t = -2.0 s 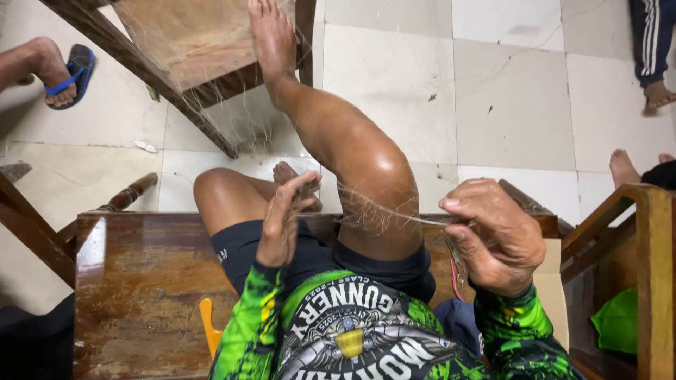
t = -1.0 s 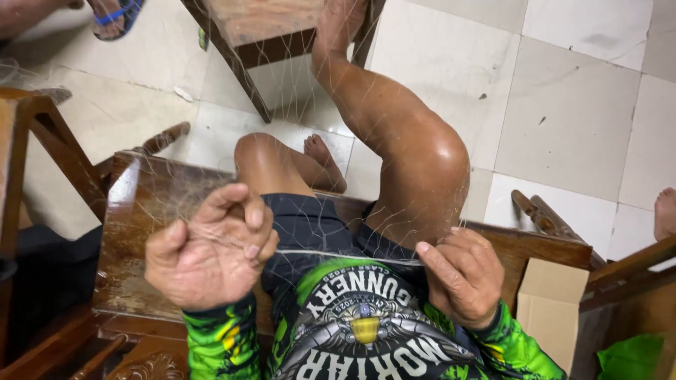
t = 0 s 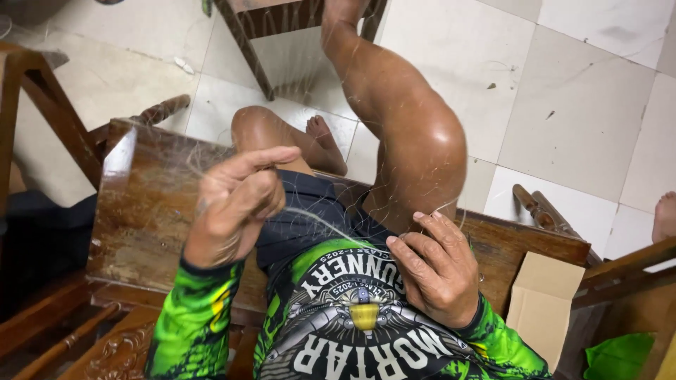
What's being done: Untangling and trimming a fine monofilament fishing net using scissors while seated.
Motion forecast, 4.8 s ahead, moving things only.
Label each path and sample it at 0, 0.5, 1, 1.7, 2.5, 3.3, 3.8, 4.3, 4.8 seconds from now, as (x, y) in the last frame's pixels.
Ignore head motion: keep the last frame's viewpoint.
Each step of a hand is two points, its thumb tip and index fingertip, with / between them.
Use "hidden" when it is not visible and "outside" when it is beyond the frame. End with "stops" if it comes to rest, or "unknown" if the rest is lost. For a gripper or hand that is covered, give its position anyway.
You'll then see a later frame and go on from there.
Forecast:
clear monofilament fishing net: (322, 211) (307, 198) (304, 178) (287, 206) (327, 192) (308, 170) (279, 170) (270, 151) (311, 141)
left hand: (269, 179)/(293, 151) (231, 152)/(247, 156) (203, 155)/(213, 158) (179, 182)/(192, 190) (240, 160)/(236, 151) (215, 126)/(217, 124) (185, 125)/(191, 124) (173, 137)/(184, 140) (234, 120)/(225, 116)
right hand: (399, 252)/(392, 241) (395, 258)/(386, 247) (404, 254)/(407, 239) (326, 192)/(326, 122) (397, 249)/(412, 226) (407, 224)/(418, 203) (334, 269)/(330, 246) (370, 104)/(295, 32) (431, 131)/(423, 119)

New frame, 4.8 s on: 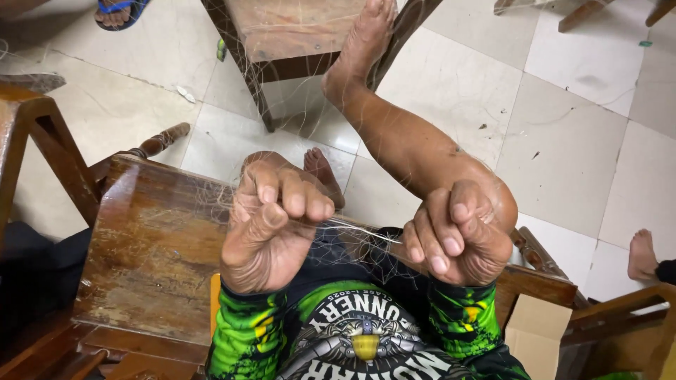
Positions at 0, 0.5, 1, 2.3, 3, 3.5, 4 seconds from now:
clear monofilament fishing net: (354, 232) (362, 234) (356, 226) (351, 243) (356, 263) (363, 256) (360, 252)
left hand: (282, 211)/(270, 203) (284, 206)/(286, 207) (291, 200)/(300, 213) (287, 205)/(308, 204) (273, 232)/(296, 225) (298, 221)/(304, 215) (307, 223)/(316, 208)
right hand: (465, 225)/(461, 219) (461, 247)/(442, 228) (443, 228)/(440, 221) (459, 235)/(452, 228) (459, 252)/(452, 244) (453, 248)/(446, 241) (445, 239)/(438, 237)

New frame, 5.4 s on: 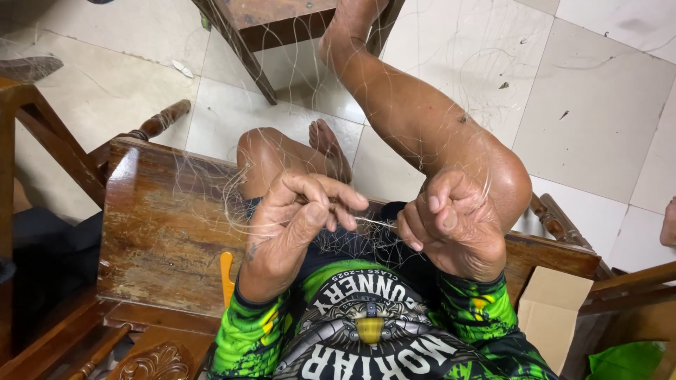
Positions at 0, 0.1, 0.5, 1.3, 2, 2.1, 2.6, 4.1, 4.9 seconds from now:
clear monofilament fishing net: (372, 225) (370, 226) (371, 233) (367, 224) (361, 217) (363, 217) (347, 216) (319, 202) (319, 200)
left hand: (322, 207)/(325, 211) (323, 213)/(329, 216) (329, 218)/(333, 222) (328, 221)/(329, 225) (316, 222)/(316, 225) (313, 221)/(313, 225) (292, 222)/(293, 220) (317, 247)/(323, 187) (312, 220)/(318, 220)
right hand: (443, 214)/(436, 210) (438, 214)/(433, 204) (454, 191)/(449, 153) (473, 261)/(501, 227) (375, 204)/(367, 197) (384, 200)/(376, 196) (394, 202)/(389, 198) (337, 226)/(329, 225) (333, 240)/(328, 230)

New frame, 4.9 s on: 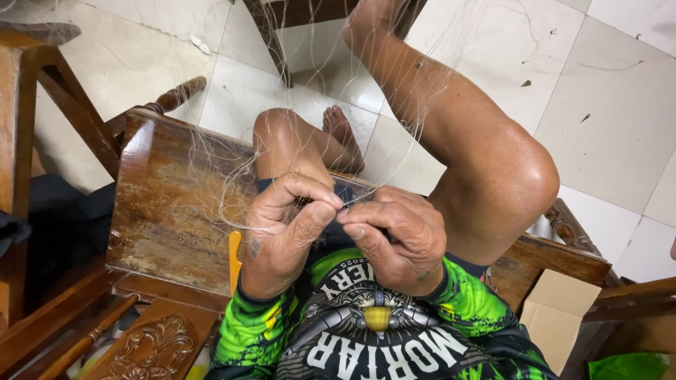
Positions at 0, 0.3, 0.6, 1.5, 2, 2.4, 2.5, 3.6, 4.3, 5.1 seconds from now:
clear monofilament fishing net: (338, 185) (331, 183) (336, 187) hidden hidden hidden (323, 169) (293, 170) (312, 162) (322, 156)
steel scissors: hidden hidden hidden (513, 215) (488, 270) (472, 262) (468, 264) hidden (532, 274) (516, 232)
left hand: (330, 205)/(335, 206) (339, 221)/(327, 218) (345, 227)/(323, 225) unknown
right hand: (350, 227)/(345, 216) (348, 234)/(346, 225) (348, 236)/(350, 226) (514, 218)/(524, 212) (480, 284)/(497, 278) (473, 274)/(478, 269) (466, 280)/(477, 278) (490, 253)/(492, 252) (529, 272)/(547, 253) (522, 228)/(523, 231)

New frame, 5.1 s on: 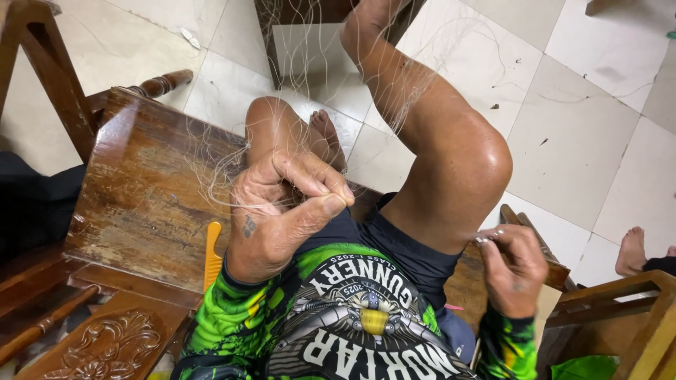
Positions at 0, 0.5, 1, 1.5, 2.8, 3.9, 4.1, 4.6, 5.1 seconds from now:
clear monofilament fishing net: (301, 137) (284, 136) (279, 131) (287, 130) (337, 164) (379, 199) (385, 199) (388, 187) (423, 179)
steel scissors: (481, 239) (399, 208) (383, 194) (373, 194) (460, 174) (579, 252) (573, 249) (573, 256) (571, 267)
left hand: (339, 199)/(317, 197) (333, 204)/(308, 206) (337, 202)/(310, 202) (332, 204)/(313, 202) (303, 217)/(276, 205) (300, 156)/(317, 136) (295, 166)/(324, 142) (330, 256)/(340, 248) (434, 181)/(432, 130)
right hand: (486, 235)/(487, 238) (428, 208)/(434, 189) (406, 191)/(409, 183) (399, 189)/(408, 180) (416, 213)/(408, 206) (519, 293)/(497, 275) (516, 291)/(494, 274) (513, 292)/(495, 280) (511, 303)/(494, 290)

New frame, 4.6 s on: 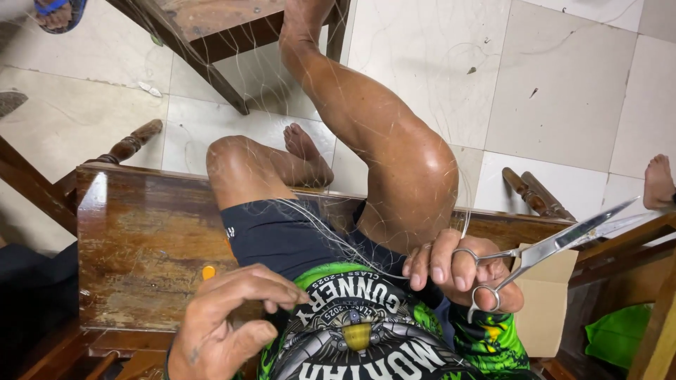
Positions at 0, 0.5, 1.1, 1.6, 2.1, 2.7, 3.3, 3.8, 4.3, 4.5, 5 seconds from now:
clear monofilament fishing net: (338, 216) (372, 200) (350, 183) (330, 203) (326, 207) (346, 177) (363, 171) (344, 183) (338, 193) (337, 196) (336, 208)
steel scissors: (537, 252) (537, 266) (532, 264) (530, 255) (528, 253) (519, 271) (508, 279) (506, 275) (506, 258) (508, 260) (516, 261)
left hand: (274, 316)/(297, 295) (356, 220)/(352, 159) (351, 194)/(358, 192) (339, 226)/(341, 223) (336, 238)/(334, 236) (343, 224)/(348, 185) (312, 181)/(333, 152) (310, 201)/(308, 204) (324, 220)/(300, 223) (327, 227)/(300, 225) (274, 225)/(255, 207)
right hand: (482, 301)/(462, 292) (481, 315)/(462, 303) (476, 312)/(458, 300) (477, 305)/(460, 296) (475, 303)/(459, 295) (466, 318)/(450, 307) (458, 324)/(443, 311) (457, 317)/(441, 307) (459, 305)/(443, 299) (454, 300)/(440, 294) (469, 309)/(454, 302)

